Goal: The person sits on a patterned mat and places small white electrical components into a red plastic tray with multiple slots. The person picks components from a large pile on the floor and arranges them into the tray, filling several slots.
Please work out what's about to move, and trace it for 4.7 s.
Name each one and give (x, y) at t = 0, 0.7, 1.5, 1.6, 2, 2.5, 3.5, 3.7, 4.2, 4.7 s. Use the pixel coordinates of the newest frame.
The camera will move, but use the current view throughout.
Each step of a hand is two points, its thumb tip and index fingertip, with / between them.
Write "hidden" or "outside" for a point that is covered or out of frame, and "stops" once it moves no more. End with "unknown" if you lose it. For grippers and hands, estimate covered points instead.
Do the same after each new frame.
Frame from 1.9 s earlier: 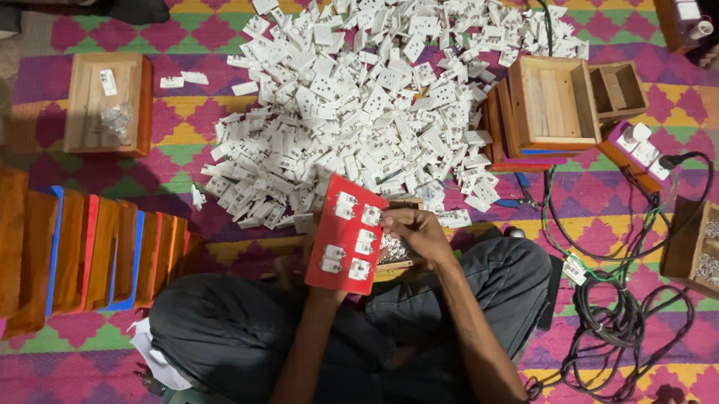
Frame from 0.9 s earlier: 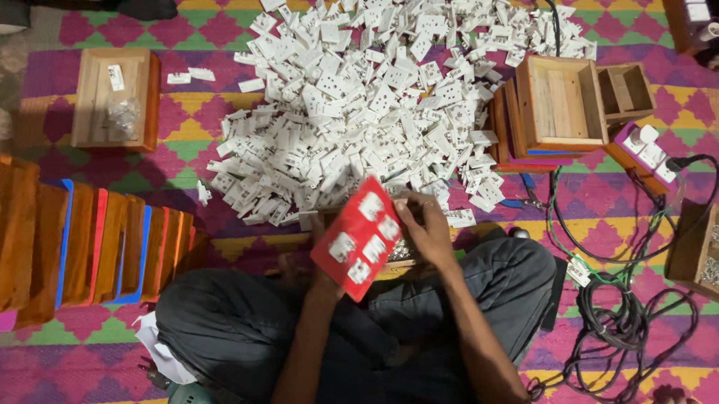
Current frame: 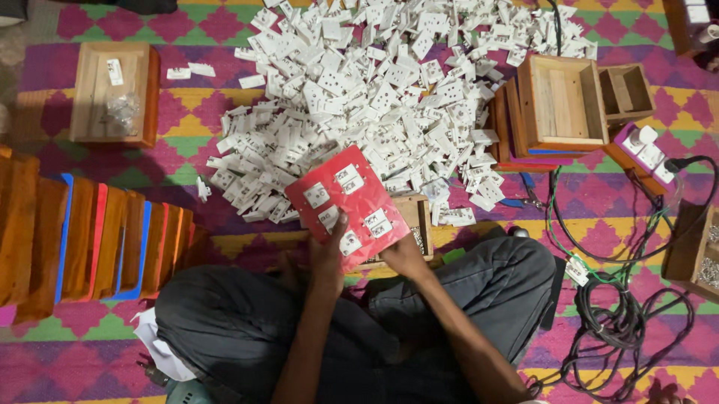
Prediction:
red switchboard panel with white switches: (347, 209) (346, 208) (338, 214) (338, 215) (338, 213) (340, 213) (332, 212) (320, 203) (349, 211) (370, 224)
left hand: (344, 219)/(335, 208) (341, 220)/(326, 207) (333, 221)/(326, 214) (332, 222)/(326, 215) (333, 223)/(329, 215) (337, 223)/(331, 217) (327, 222)/(328, 219) (322, 219)/(324, 216) (334, 223)/(329, 213) (355, 221)/(350, 209)
right hand: (375, 243)/(374, 221) (389, 231)/(376, 234) (397, 241)/(402, 228) (398, 242)/(408, 236) (397, 237)/(389, 232) (366, 241)/(361, 234) (383, 232)/(381, 253) (373, 255)/(369, 246) (373, 255)/(372, 247) (394, 244)/(394, 229)

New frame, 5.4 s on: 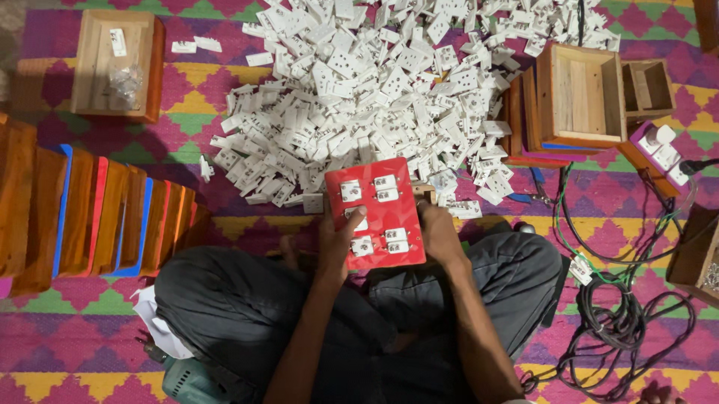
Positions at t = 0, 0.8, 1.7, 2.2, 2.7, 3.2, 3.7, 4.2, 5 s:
red switchboard panel with white switches: (375, 214) (368, 212) (366, 216) (364, 213) (361, 205) (378, 216) (394, 224) (395, 217) (385, 217)
left hand: (362, 211)/(350, 192) (360, 210)/(353, 200) (347, 216)/(339, 198) (349, 214)/(336, 197) (335, 204)/(336, 195) (366, 221)/(349, 195) (384, 227)/(379, 212) (387, 222)/(382, 210) (379, 221)/(376, 213)
right hand: (401, 225)/(410, 211) (412, 206)/(411, 200) (367, 238)/(375, 218) (376, 235)/(378, 222) (367, 240)/(365, 219) (371, 234)/(372, 214) (416, 218)/(404, 212) (452, 204)/(417, 204) (396, 212)/(391, 209)

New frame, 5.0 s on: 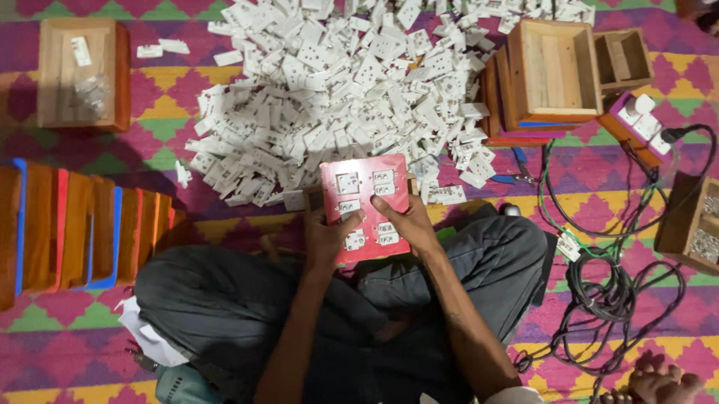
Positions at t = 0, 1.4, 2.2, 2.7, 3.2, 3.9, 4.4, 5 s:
red switchboard panel with white switches: (366, 209) (362, 219) (353, 216) (350, 215) (351, 213) (363, 220) (359, 219) (356, 218)
left hand: (361, 213)/(357, 205) (358, 222)/(354, 206) (343, 220)/(338, 202) (333, 216)/(331, 202) (340, 217)/(336, 204) (357, 221)/(355, 207) (352, 221)/(350, 206) (347, 220)/(345, 207)
right hand: (376, 203)/(372, 200) (367, 216)/(365, 212) (351, 223)/(357, 204) (395, 194)/(388, 187) (401, 200)/(401, 198) (369, 216)/(365, 212) (361, 217)/(366, 214) (363, 214)/(379, 226)

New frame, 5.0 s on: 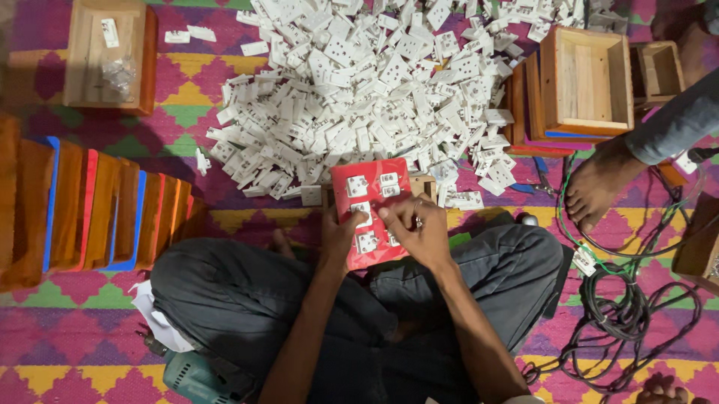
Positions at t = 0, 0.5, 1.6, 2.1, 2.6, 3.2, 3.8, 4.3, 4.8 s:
red switchboard panel with white switches: (373, 213) (373, 213) (396, 229) (403, 232) (399, 229) (380, 219) (393, 224) stops
left hand: (363, 214)/(362, 201) (364, 215)/(360, 194) (379, 229)/(375, 204) (389, 231)/(391, 207) (383, 229)/(385, 204) (362, 216)/(353, 181) (383, 224)/(381, 194) (379, 224)/(376, 194) (380, 223)/(375, 188)
right hand: (382, 209)/(397, 222) (394, 202)/(387, 222) (422, 207)/(409, 200) (420, 206)/(404, 203) (426, 197)/(405, 197) (405, 218)/(408, 207) (407, 198)/(402, 194) (400, 204)/(410, 222) (427, 188)/(409, 210)

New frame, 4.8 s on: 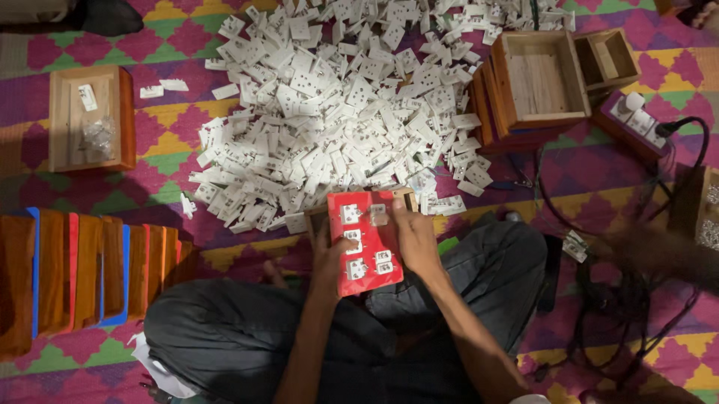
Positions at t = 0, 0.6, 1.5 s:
red switchboard panel with white switches: (365, 242) (368, 238) (593, 58)
left hand: (353, 244)/(345, 210) (348, 243)/(335, 212) (363, 237)/(371, 225)
right hand: (392, 203)/(381, 227) (422, 197)/(401, 191) (558, 97)/(625, 67)

